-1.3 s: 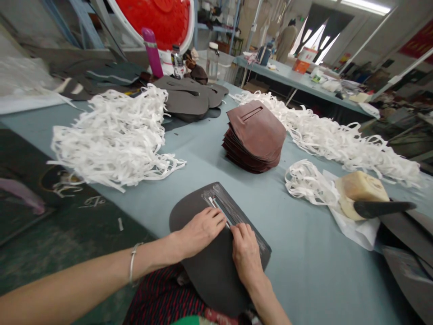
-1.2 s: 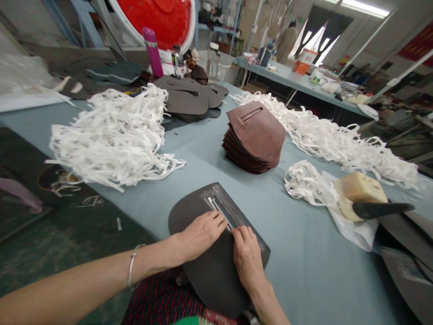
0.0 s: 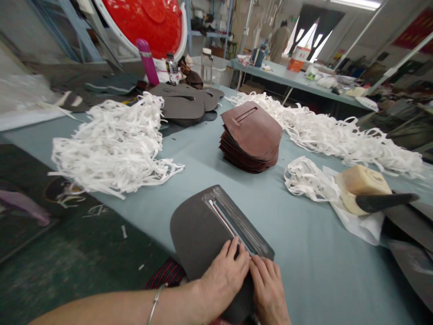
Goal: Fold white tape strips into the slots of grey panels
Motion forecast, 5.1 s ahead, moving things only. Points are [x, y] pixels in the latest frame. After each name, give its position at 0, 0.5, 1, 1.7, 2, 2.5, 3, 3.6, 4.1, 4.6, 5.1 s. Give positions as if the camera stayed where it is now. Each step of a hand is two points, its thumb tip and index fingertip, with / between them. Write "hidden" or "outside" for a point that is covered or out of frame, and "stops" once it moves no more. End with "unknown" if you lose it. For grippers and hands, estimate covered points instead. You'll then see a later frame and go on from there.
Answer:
grey slotted panel: [218, 248] [224, 245] [239, 251] [231, 249] [231, 248] [228, 243] [235, 248] [235, 242] [254, 241] [232, 227] [232, 227]
narrow white tape strip: [231, 232] [231, 230] [233, 229] [231, 227] [229, 228] [225, 223] [230, 229] [230, 229] [246, 251] [223, 224] [223, 224]
narrow white tape strip: hidden hidden hidden hidden hidden hidden hidden hidden hidden [170, 169] [220, 182]
left hand: [243, 270]/[250, 254] [240, 272]/[251, 258] [218, 236]/[225, 229] [216, 236]/[229, 224] [216, 231]/[225, 217] [214, 221]/[218, 204] [219, 233]/[227, 222] [221, 255]/[234, 229] [217, 236]/[240, 231] [166, 186]/[176, 176] [154, 177]/[160, 169]
right hand: [254, 276]/[246, 262] [256, 273]/[248, 261] [257, 248]/[247, 240] [229, 236]/[224, 227] [227, 236]/[223, 228] [221, 229]/[220, 225] [249, 269]/[244, 259] [251, 266]/[242, 265] [218, 260]/[206, 263] [186, 177]/[179, 175] [239, 184]/[237, 187]

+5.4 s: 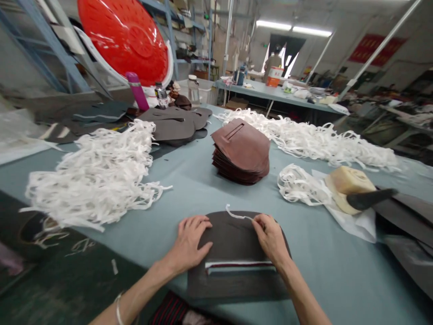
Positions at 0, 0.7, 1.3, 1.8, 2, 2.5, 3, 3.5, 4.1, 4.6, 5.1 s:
grey slotted panel: [238, 253] [228, 238] [228, 238] [228, 238] [228, 238] [228, 238] [228, 235] [229, 235] [228, 242] stops
narrow white tape strip: [240, 217] [225, 263] [225, 260] [224, 259] [226, 260] [225, 259] [218, 248] [214, 247] [229, 263] [229, 263] [219, 255]
left hand: [208, 239]/[212, 226] [203, 254]/[203, 263] [190, 249]/[191, 255] [188, 249]/[188, 253] [190, 248]/[190, 250] [181, 277]/[205, 255] [197, 254]/[206, 239] [194, 249]/[197, 235] [191, 249]/[196, 231] [192, 249]/[199, 235] [194, 251]/[200, 235]
right hand: [255, 221]/[254, 227] [251, 268]/[254, 277] [257, 271]/[257, 276] [257, 270]/[258, 277] [258, 270]/[259, 277] [264, 270]/[263, 277] [237, 262]/[229, 258] [237, 250]/[235, 254] [204, 237]/[193, 236] [202, 249]/[198, 240] [252, 291]/[243, 274]

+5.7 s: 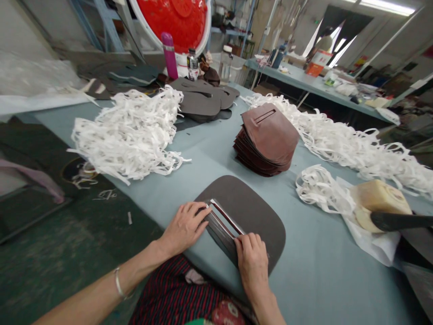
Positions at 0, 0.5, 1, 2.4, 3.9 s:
grey slotted panel: [242, 222] [243, 226] [240, 221] [238, 219] [237, 214]
narrow white tape strip: [226, 227] [221, 224] [226, 225] [235, 235] [230, 228]
left hand: [205, 222]/[213, 210] [206, 224]/[214, 216] [202, 219]/[211, 211] [200, 219]/[202, 205] [244, 264]/[253, 265]
right hand: [239, 238]/[238, 243] [227, 226]/[228, 233] [220, 209]/[220, 213] [209, 200]/[204, 201] [263, 236]/[260, 239]

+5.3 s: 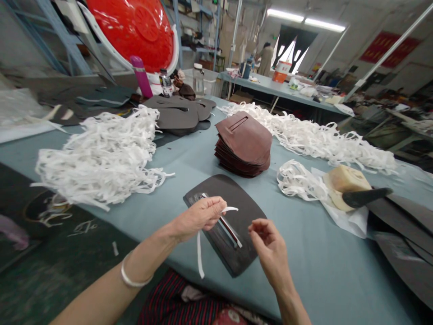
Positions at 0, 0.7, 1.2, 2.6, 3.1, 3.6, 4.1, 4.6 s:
grey slotted panel: [229, 219] [229, 219] [229, 219] [229, 219] [229, 219] [229, 219] [238, 216] [240, 217]
narrow white tape strip: [200, 230] [211, 239] [230, 235] [230, 228] [230, 228] [229, 229] [228, 228] [221, 222]
left hand: [230, 205]/[222, 215] [230, 236]/[225, 245] [205, 215]/[205, 220] [207, 233]/[214, 218] [217, 241]/[221, 222] [236, 259]/[242, 236] [226, 238]/[230, 225] [201, 219]/[207, 213]
right hand: [252, 232]/[251, 227] [242, 238]/[243, 249] [257, 250]/[256, 255] [262, 247]/[261, 254] [262, 249]/[260, 253] [262, 248]/[261, 252] [254, 239]/[252, 242] [227, 219]/[225, 221]

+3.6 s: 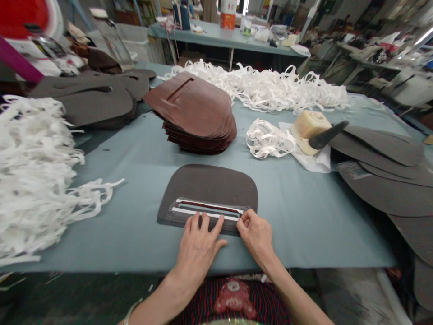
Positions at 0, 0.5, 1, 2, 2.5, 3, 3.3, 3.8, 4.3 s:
grey slotted panel: [208, 198] [211, 199] [213, 200] [209, 204] [212, 210] [211, 212] [211, 212] [209, 213] [213, 208]
narrow white tape strip: [206, 215] [199, 217] [187, 215] [201, 223] [206, 232] [184, 223] [206, 233] [195, 228] [204, 224]
left hand: [221, 240]/[221, 216] [202, 227]/[204, 213] [170, 219]/[175, 210] [170, 220]/[176, 208] [176, 222]/[182, 209] [175, 223]/[183, 210] [177, 224]/[184, 213] stops
right hand: [244, 219]/[243, 223] [234, 215]/[233, 218] [202, 206]/[201, 209] [185, 212]/[178, 212] [190, 221]/[185, 214] [202, 225]/[195, 218] [192, 223]/[187, 216] [227, 244]/[218, 234] [241, 248]/[234, 243]

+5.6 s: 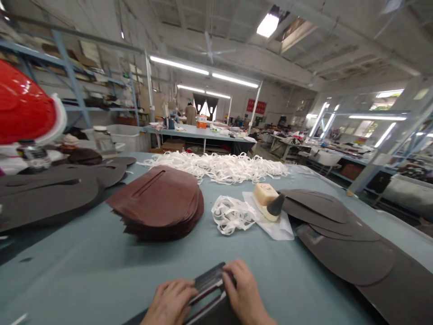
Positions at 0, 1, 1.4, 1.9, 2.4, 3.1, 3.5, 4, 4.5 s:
grey slotted panel: [202, 309] outside outside outside outside outside outside outside outside
narrow white tape strip: [204, 291] outside stops
left hand: [185, 304]/[199, 296] [120, 286]/[119, 297] outside outside outside outside outside outside outside
right hand: [227, 274]/[222, 276] [238, 237]/[235, 221] outside/[209, 321] outside outside [217, 308]/[218, 322] [218, 305]/[219, 316] [221, 308]/[223, 301] [172, 315]/[180, 309]

